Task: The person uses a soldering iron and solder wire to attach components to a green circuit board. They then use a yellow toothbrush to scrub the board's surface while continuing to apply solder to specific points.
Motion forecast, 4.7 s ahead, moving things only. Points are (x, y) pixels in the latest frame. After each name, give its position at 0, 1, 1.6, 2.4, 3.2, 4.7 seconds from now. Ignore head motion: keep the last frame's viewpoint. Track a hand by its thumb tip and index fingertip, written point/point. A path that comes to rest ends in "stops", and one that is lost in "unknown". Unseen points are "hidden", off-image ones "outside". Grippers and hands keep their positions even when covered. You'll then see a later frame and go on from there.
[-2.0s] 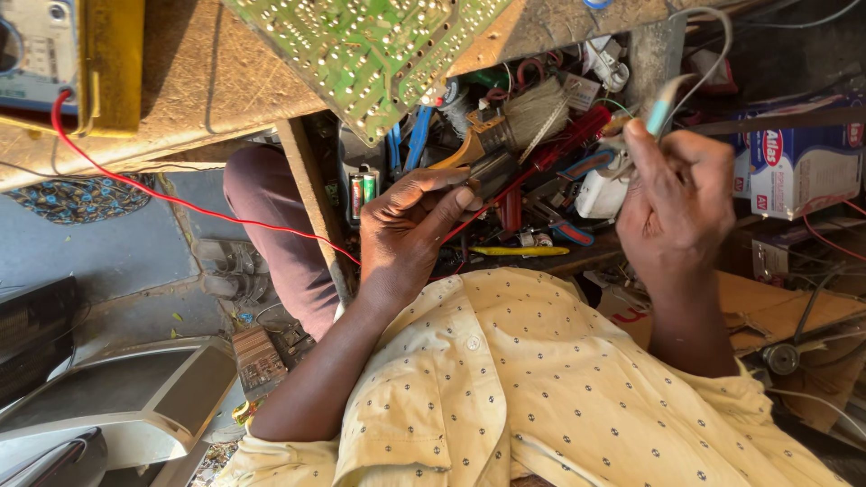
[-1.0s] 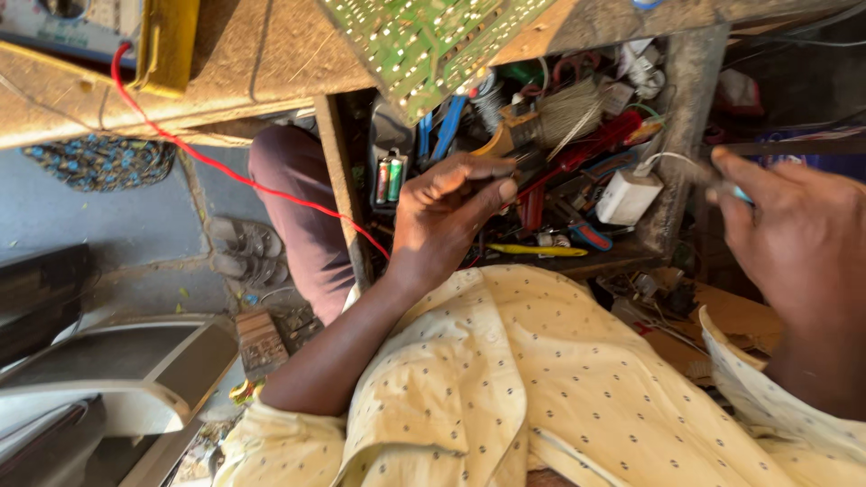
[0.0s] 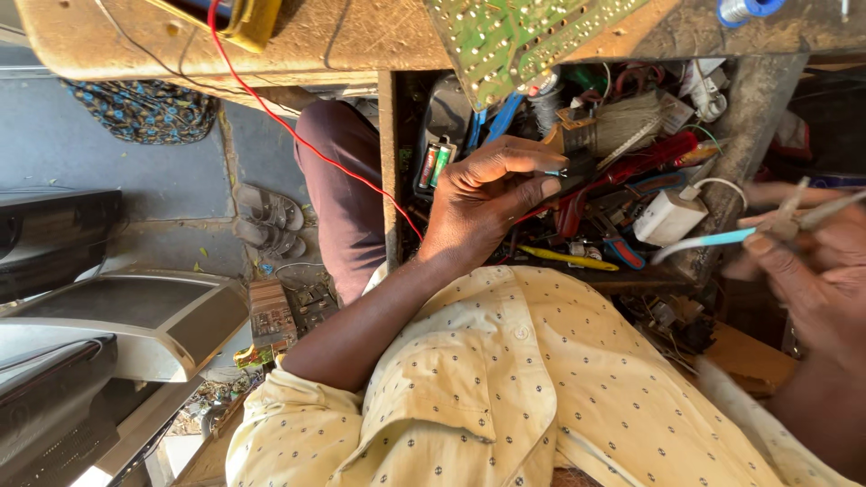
teal-handled needle-nose pliers: (763, 230) (618, 229) (580, 237) (590, 258) (577, 270) (575, 269)
small blue capacitor: (555, 173) (564, 140) (571, 178) (569, 201) (572, 210) (581, 239)
left hand: (552, 188)/(561, 172) (548, 153)/(565, 134) (550, 189)/(574, 177) (548, 209)/(571, 197) (551, 219)/(575, 200) (567, 251)/(574, 205)
right hand: (741, 245)/(736, 238) (621, 250)/(590, 217) (592, 259)/(554, 224) (599, 279)/(556, 247) (594, 290)/(546, 263) (560, 278)/(568, 241)

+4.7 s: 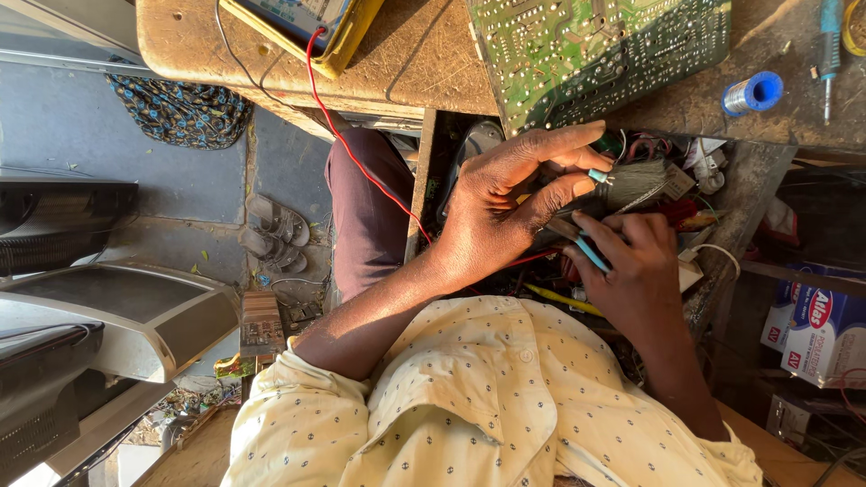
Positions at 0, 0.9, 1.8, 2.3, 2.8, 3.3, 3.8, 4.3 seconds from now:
small blue capacitor: (598, 176) (594, 211) (585, 209) (582, 211) (570, 198) (567, 185) (587, 184) hidden
round yellow flux tin: (855, 27) (855, 27) (855, 27) (855, 27) (855, 27) (862, 37) outside (705, 181)
left hand: (585, 190)/(594, 143) (578, 223)/(586, 192) (572, 225)/(571, 184) (570, 216)/(576, 199) (554, 212)/(556, 188) (556, 202)/(555, 169) (576, 201)/(577, 175) (633, 191)/(645, 169)
right hand: (567, 253)/(577, 215) (598, 213)/(621, 212) (595, 211)/(610, 210) (601, 222)/(616, 218) (852, 89)/outside (836, 55)/(838, 81) outside (629, 201)/(720, 164)

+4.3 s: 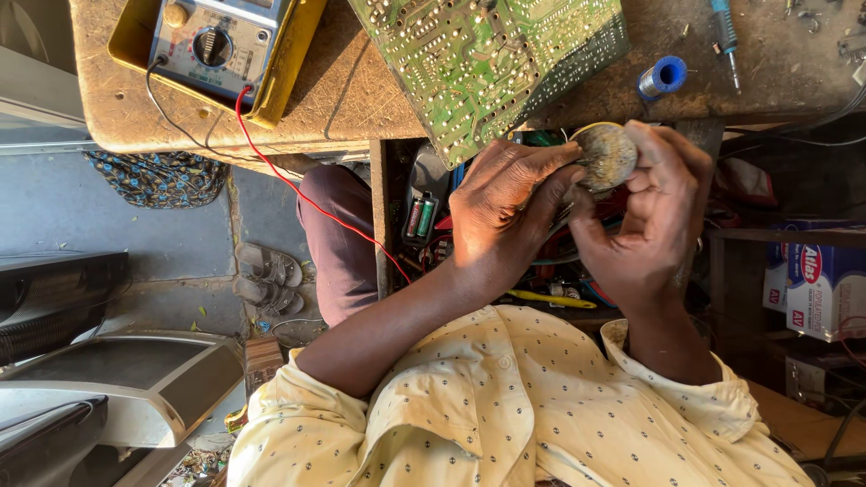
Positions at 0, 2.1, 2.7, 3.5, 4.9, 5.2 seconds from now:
small blue capacitor: hidden (517, 94) (524, 135) (521, 141) stops
round yellow flux tin: (604, 156) (747, 50) stops
black-handled soldering iron: hidden hidden (691, 187) (665, 190) (661, 193) (659, 195)
left hand: (569, 175)/(573, 153) (496, 102)/(518, 84) (502, 137)/(525, 125) stops
right hand: (572, 185)/(643, 137) (862, 215)/(846, 216) (748, 212)/(767, 203) (718, 211)/(743, 197) (711, 212)/(738, 201) (711, 211)/(735, 201)

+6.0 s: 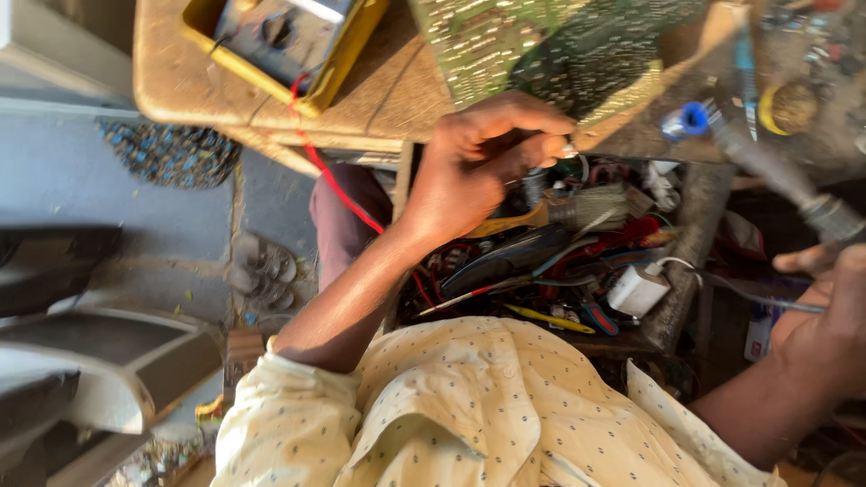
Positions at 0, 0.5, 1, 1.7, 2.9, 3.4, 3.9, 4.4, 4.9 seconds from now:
small blue capacitor: (567, 146) (536, 155) (568, 142) (616, 174) (823, 49) hidden hidden hidden (838, 121)
black-handled soldering iron: (816, 207) outside outside outside outside hidden hidden hidden hidden
green circuit board: (548, 43) (548, 43) (548, 43) (548, 43) (552, 1) (599, 16) (659, 17) (671, 22) (620, 49)
left hand: (550, 146)/(569, 131) (523, 164)/(534, 146) (554, 148)/(566, 133) (607, 184)/(614, 163) (501, 165)/(459, 114) (526, 133)/(490, 92) (583, 106)/(541, 69) (592, 129)/(557, 91) (553, 165)/(549, 139)
right hand: (846, 263)/(837, 248) outside unknown

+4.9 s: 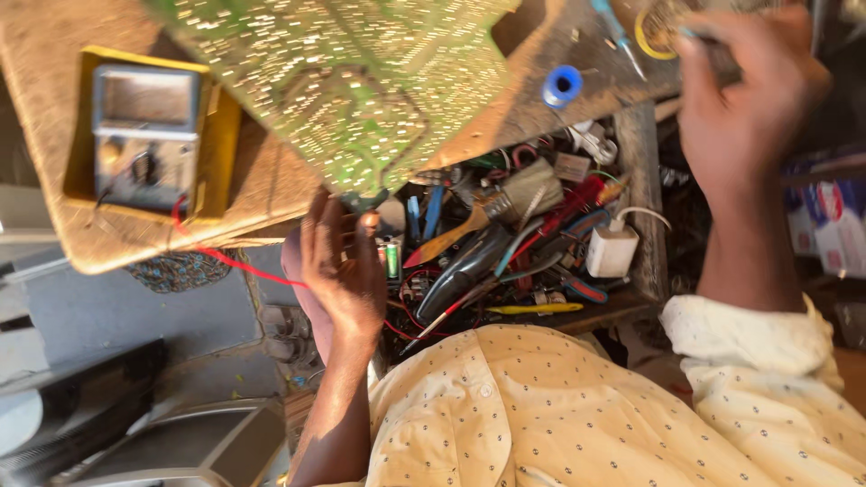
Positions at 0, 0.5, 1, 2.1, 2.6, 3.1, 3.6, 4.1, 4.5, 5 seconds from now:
small blue capacitor: (686, 32) (561, 7) hidden hidden hidden hidden hidden hidden hidden hidden
green circuit board: (345, 68) (394, 57) (426, 14) (444, 38) stops
slim blue screwdriver: (613, 24) (613, 24) (613, 24) hidden hidden hidden hidden hidden (679, 152) (711, 94)
yellow toothbrush: (534, 308) (534, 308) (534, 308) (534, 308) (534, 308) (534, 308) (534, 308) (534, 308) (534, 308) (593, 241)
left hand: (367, 215)/(342, 191) (373, 203)/(330, 168) (359, 163)/(323, 117) (443, 175)/(431, 148) (414, 163)/(403, 141) (417, 144)/(407, 121) (406, 135)/(388, 112) (464, 218)/(453, 204) (534, 255)/(536, 252) (563, 254)/(569, 241)
right hand: (704, 72)/(708, 53) (580, 30)/(566, 5) (513, 38)/(511, 15) (623, 69)/(619, 46) outside outside (697, 116)/(699, 118) unknown

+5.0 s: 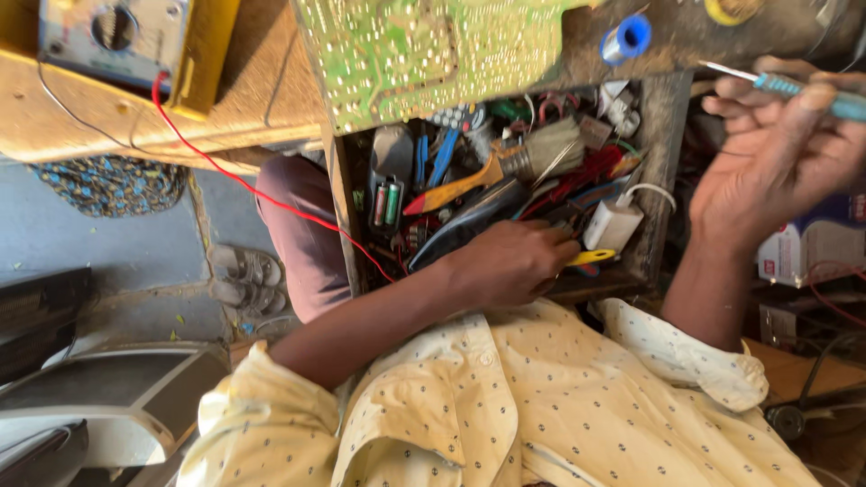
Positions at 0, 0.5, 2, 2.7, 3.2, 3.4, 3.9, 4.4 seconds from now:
slim blue screwdriver: (798, 89) outside (450, 108) (473, 72) (483, 61) (468, 52) stops
yellow toothbrush: (582, 257) (516, 239) (379, 170) (387, 157) (390, 152) stops
left hand: (548, 275)/(558, 259) (515, 245)/(527, 232) (356, 181)/(352, 167) (368, 164)/(360, 150) (370, 159)/(362, 145) stops
right hand: (800, 95)/(810, 78) outside (431, 81)/(440, 84) (450, 60)/(473, 46) (456, 49)/(482, 33) (444, 45)/(467, 26) (448, 40)/(473, 25) (441, 43)/(466, 26)

